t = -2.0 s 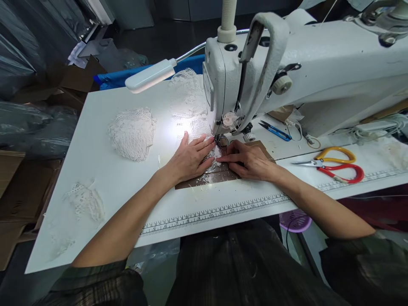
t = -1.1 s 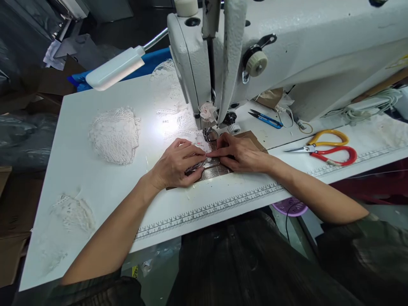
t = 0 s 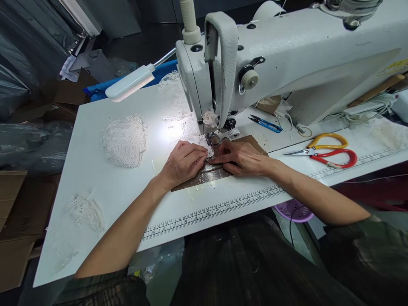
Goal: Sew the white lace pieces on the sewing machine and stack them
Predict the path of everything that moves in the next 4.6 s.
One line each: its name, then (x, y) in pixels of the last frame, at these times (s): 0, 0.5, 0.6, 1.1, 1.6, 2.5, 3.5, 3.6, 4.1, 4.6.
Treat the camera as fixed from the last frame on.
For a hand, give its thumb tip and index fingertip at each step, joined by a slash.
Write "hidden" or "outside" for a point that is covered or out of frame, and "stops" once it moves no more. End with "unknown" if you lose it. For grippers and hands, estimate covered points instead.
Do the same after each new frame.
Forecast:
blue thread snips: (266, 124) (266, 124) (266, 124) (266, 124) (266, 124) (266, 124) (266, 124) (266, 124) (258, 122) (258, 121)
left hand: (205, 158)/(208, 159) (206, 162)/(210, 164) (207, 166)/(211, 165) (207, 167)/(210, 163) (206, 167)/(212, 157) (203, 150)/(207, 151) (206, 151)/(209, 154) (206, 151)/(209, 154) (202, 154)/(205, 158) (209, 149)/(207, 145)
right hand: (223, 164)/(209, 165) (225, 160)/(210, 161) (225, 159)/(210, 157) (223, 161)/(208, 156) (222, 157)/(208, 150) (225, 149)/(217, 147) (226, 151)/(215, 151) (224, 151)/(213, 149) (245, 129)/(240, 122) (253, 125)/(254, 123)

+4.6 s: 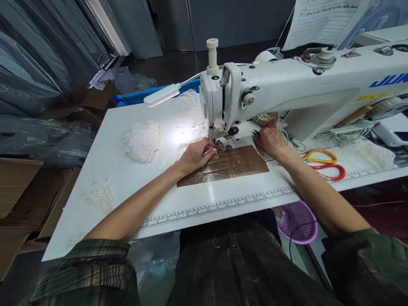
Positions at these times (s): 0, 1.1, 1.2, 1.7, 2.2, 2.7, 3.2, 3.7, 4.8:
white lace piece: (202, 141) (200, 141) (199, 141) (198, 141) (198, 141) (198, 141) (202, 152) hidden (204, 142)
blue thread snips: (259, 133) (220, 147) (219, 147) (215, 147) (216, 147) (215, 146) (233, 141) (254, 135) (254, 135)
left hand: (214, 152)/(212, 149) (210, 149)/(209, 143) (210, 148)/(208, 143) (209, 148)/(208, 143) (208, 148)/(208, 143) (208, 149)/(209, 142) (206, 145)/(204, 143) unknown
right hand: (254, 136)/(255, 135) (219, 148)/(224, 152) (218, 149)/(223, 150) (214, 150)/(219, 147) (217, 150)/(222, 148) (214, 148)/(220, 148) (220, 154)/(223, 154) (234, 151)/(227, 152) (222, 158)/(214, 155)

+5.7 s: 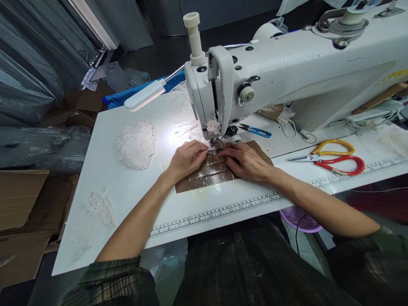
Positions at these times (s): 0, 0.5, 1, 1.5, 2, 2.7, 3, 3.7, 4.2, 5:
blue thread snips: (256, 131) (256, 131) (256, 131) (256, 131) (256, 131) (247, 150) (222, 146) (213, 147) (215, 145) (258, 123)
left hand: (208, 152)/(209, 153) (210, 155)/(212, 156) (209, 155)/(210, 157) (209, 155)/(212, 159) (210, 156)/(211, 156) (211, 151)/(209, 147) (210, 150)/(207, 144) (210, 150)/(207, 143) (209, 151)/(208, 142) (209, 155)/(209, 157)
right hand: (227, 158)/(217, 156) (223, 163)/(213, 159) (233, 153)/(222, 152) (225, 161)/(213, 157) (236, 149)/(225, 148) (242, 153)/(247, 156) (223, 149)/(231, 152) (212, 150)/(222, 145) (212, 150)/(219, 147) (225, 153)/(216, 152)

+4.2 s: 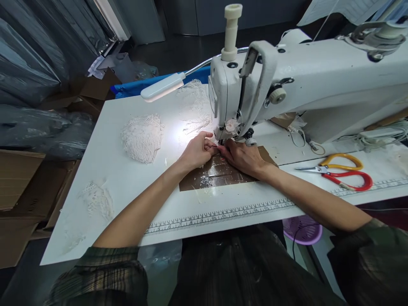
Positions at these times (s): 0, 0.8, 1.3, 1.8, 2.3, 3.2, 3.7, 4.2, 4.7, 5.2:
white lace piece: (205, 139) (220, 140) (216, 140) (213, 141) (208, 138) (207, 136) (200, 128) (192, 122) (197, 117) (197, 117)
blue thread snips: (223, 146) (270, 129) stops
white lace piece: hidden hidden hidden hidden hidden hidden hidden (141, 141) (145, 142) (187, 186)
left hand: (217, 151)/(216, 142) (218, 156)/(217, 158) (218, 157)/(218, 157) (217, 160)/(219, 160) (215, 162)/(221, 159) (218, 163)/(219, 151) (210, 149)/(217, 147) (194, 136)/(205, 133) (141, 146)/(143, 151) (159, 151)/(162, 151)
right hand: (221, 151)/(227, 149) (233, 155)/(224, 153) (231, 159)/(221, 155) (232, 159)/(221, 157) (229, 162)/(219, 154) (237, 149)/(235, 149) (252, 163)/(243, 156) (250, 171)/(243, 161) stops

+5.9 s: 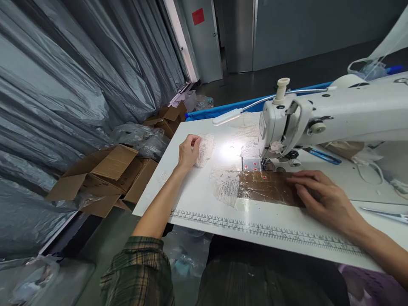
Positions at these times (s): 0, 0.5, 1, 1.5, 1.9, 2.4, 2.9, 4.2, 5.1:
white lace piece: (226, 187) (226, 187) (226, 165) (219, 163) stops
white lace piece: (205, 150) (256, 183) (260, 181) (256, 171) (254, 171) (253, 165) stops
left hand: (200, 141)/(200, 143) (250, 173)/(249, 175) (235, 161)/(243, 160) (263, 193)/(256, 175) (260, 185)/(263, 173) (262, 183)/(270, 176) (259, 183)/(258, 186) (258, 182)/(261, 186) (257, 179)/(259, 180)
right hand: (295, 189)/(286, 182) (267, 180)/(267, 184) (273, 188)/(278, 187) (272, 177)/(271, 176) (266, 177)/(271, 179) (268, 184)/(264, 182) (279, 172)/(274, 175) (275, 183)/(261, 177) (275, 190)/(261, 185)

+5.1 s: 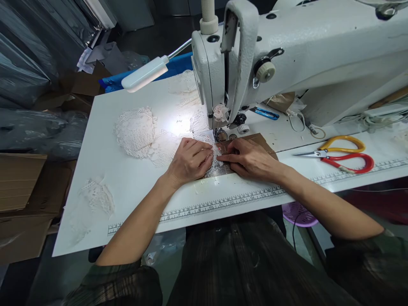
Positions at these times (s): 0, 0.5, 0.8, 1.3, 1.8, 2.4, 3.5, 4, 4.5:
white lace piece: (205, 144) (205, 144) (206, 143) (205, 142) (204, 138) (203, 137) (203, 134) (201, 130) (201, 130)
left hand: (211, 157)/(214, 157) (213, 159)/(215, 151) (214, 160)/(215, 149) (215, 157)/(216, 151) (212, 150)/(216, 144) (211, 150)/(218, 145) (212, 151)/(217, 144) (211, 145)/(215, 138) (209, 140)/(209, 135)
right hand: (230, 163)/(217, 162) (229, 162)/(217, 161) (229, 161)/(217, 161) (229, 163)/(215, 160) (227, 158)/(216, 156) (227, 159)/(215, 155) (227, 157)/(215, 155) (226, 153)/(214, 146) (235, 145)/(226, 139)

